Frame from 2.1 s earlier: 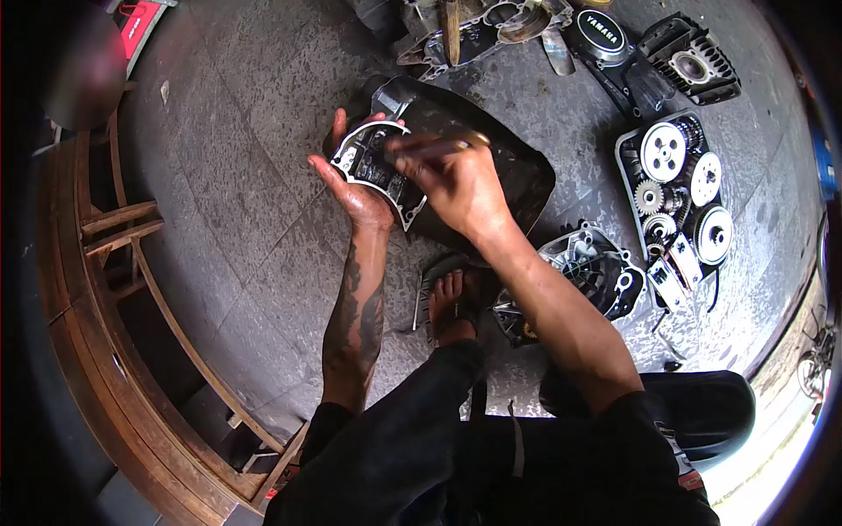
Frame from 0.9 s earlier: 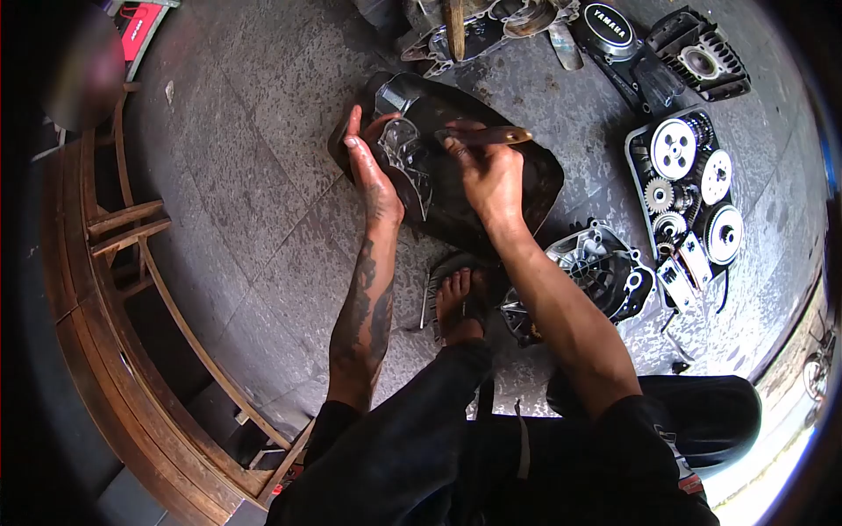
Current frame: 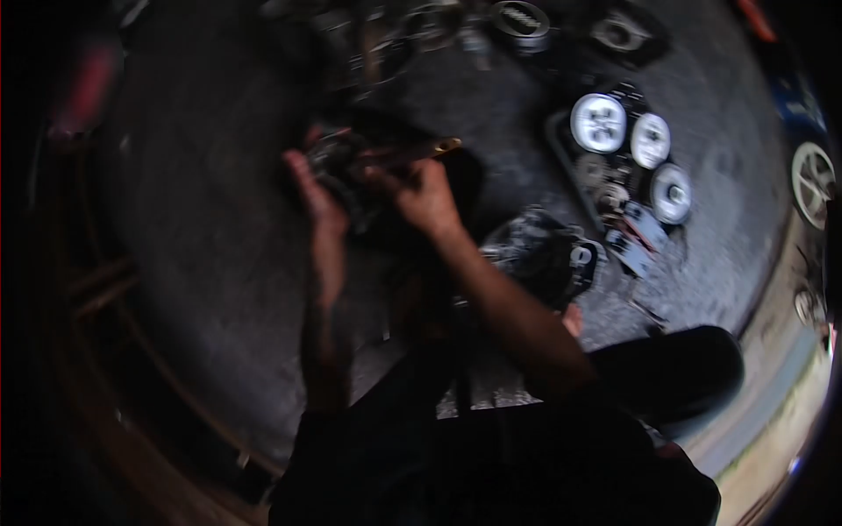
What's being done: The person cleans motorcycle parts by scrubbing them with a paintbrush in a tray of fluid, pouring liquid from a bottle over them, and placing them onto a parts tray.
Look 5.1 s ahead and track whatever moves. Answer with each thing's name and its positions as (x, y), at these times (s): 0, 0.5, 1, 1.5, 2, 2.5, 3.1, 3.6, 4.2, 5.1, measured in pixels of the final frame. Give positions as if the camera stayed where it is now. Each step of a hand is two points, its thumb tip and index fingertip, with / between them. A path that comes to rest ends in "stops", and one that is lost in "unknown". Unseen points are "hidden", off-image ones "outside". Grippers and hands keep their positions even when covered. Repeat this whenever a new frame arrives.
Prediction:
small black metal engine cover: (339, 174) (333, 186) (339, 187) (345, 191) (332, 201) (333, 193) (336, 200) (343, 200) stops
paintbrush with purple and yellow handle: (405, 155) (373, 142) (361, 164) (368, 161) (350, 188) (394, 162) (358, 172) (365, 171) (361, 164) (366, 162)
left hand: (283, 159)/(317, 137) (268, 175)/(308, 136) (282, 163)/(319, 141) (290, 158)/(328, 148) (283, 152)/(317, 145) (271, 160)/(308, 155) (283, 158)/(309, 153) (275, 174)/(307, 170) (295, 156)/(342, 153) (291, 151)/(338, 144)
right hand: (369, 172)/(369, 160) (350, 156)/(346, 148) (358, 173)/(344, 155) (360, 170)/(357, 158) (372, 202)/(332, 171) (392, 177)/(397, 166) (343, 178)/(328, 163) (348, 181)/(337, 166) (350, 177)/(342, 164) (354, 171)/(340, 160)

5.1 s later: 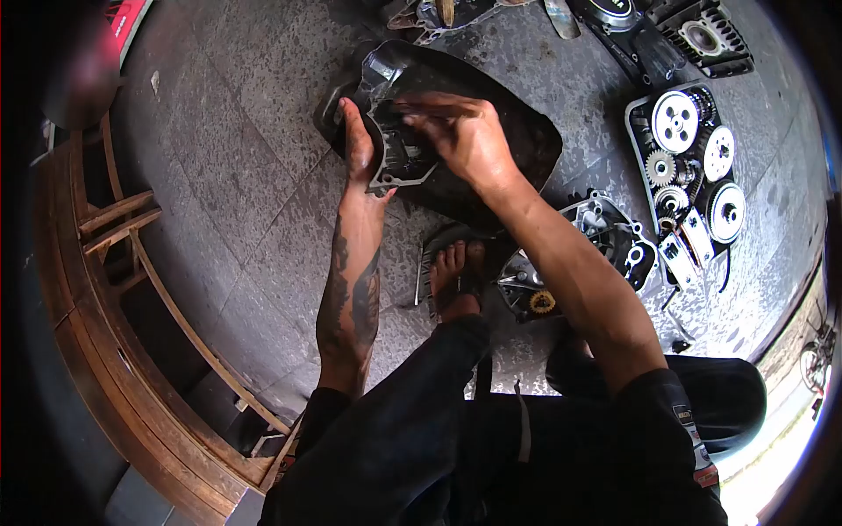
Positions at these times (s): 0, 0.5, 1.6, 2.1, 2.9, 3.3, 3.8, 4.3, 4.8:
small black metal engine cover: (397, 147) (399, 140) (388, 134) (386, 134) (386, 130) (393, 127) (381, 122) (389, 120) (374, 118)
paintbrush with purple and yellow handle: (432, 109) (434, 117) (430, 109) (439, 107) (439, 105) (443, 100) (477, 116) (452, 126) (471, 99)
left hand: (340, 85)/(396, 86) (331, 140)/(386, 138) (328, 86)/(363, 70) (326, 107)/(350, 71) (330, 117)/(338, 75) (353, 123)/(346, 63) (332, 100)/(326, 64) (359, 117)/(332, 57) (304, 109)/(322, 67)
right hand: (415, 118)/(400, 103) (425, 124)/(415, 104) (410, 132)/(411, 122) (407, 122)/(406, 108) (421, 119)/(421, 106) (426, 121)/(430, 118) (447, 122)/(447, 96) (423, 152)/(428, 144) (439, 114)/(442, 103)

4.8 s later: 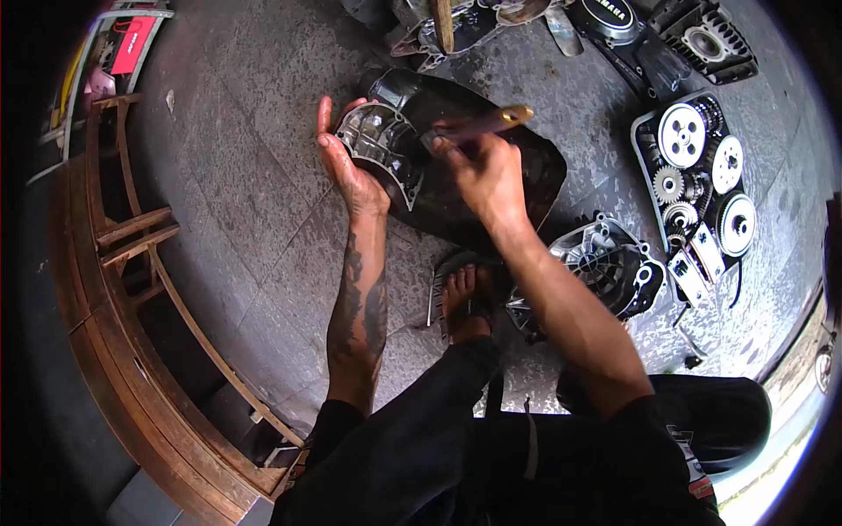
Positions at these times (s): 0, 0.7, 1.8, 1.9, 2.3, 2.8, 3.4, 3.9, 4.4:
small black metal engine cover: (380, 150) (390, 153) (382, 155) (386, 157) (382, 147) (383, 146) (383, 144) (385, 153) (395, 161)
paintbrush with purple and yellow handle: (474, 128) (458, 122) (420, 138) (426, 124) (422, 147) (423, 149) (436, 125) (435, 134) (456, 130)
left hand: (311, 143)/(328, 99) (345, 144)/(397, 130) (376, 157)/(364, 109) (380, 158)/(366, 108) (382, 150)/(361, 105) unknown
right hand: (443, 144)/(446, 133) (432, 135)/(434, 120) (412, 151)/(404, 140) (423, 146)/(418, 135) (413, 164)/(410, 155) (404, 159)/(404, 147) (417, 151)/(426, 143) (425, 142)/(421, 130) (435, 142)/(434, 132)

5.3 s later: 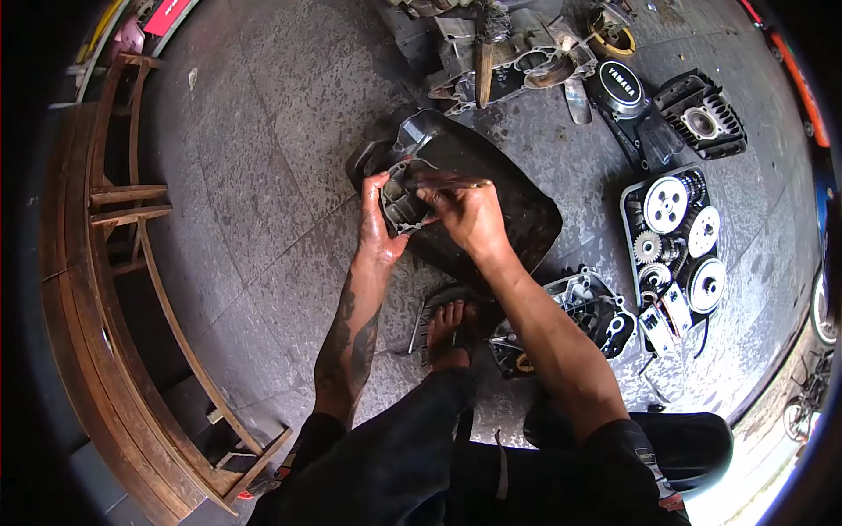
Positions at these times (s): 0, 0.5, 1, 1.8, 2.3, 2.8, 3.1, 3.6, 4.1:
small black metal engine cover: (408, 197) (407, 201) (403, 205) (425, 193) (441, 211) (436, 220) (423, 213) (420, 203) (428, 217)
paintbrush with purple and yellow handle: (445, 183) (443, 179) (451, 167) (493, 177) (493, 182) (537, 209) (534, 208) (486, 206) (461, 165)
left hand: (375, 174)/(399, 167) (367, 166)/(415, 155) (363, 169)/(412, 152) (397, 170)/(422, 161) (408, 176)/(460, 190) (401, 196)/(419, 178) (378, 194)/(403, 195) (376, 193)/(389, 183) (372, 186)/(396, 178)
right hand: (432, 189)/(426, 177) (417, 194)/(419, 174) (420, 188)/(420, 177) (454, 188)/(455, 185) (458, 203)/(454, 204) (499, 214)/(501, 210) (500, 215)/(507, 208) (477, 205)/(486, 202) (428, 179)/(430, 167)

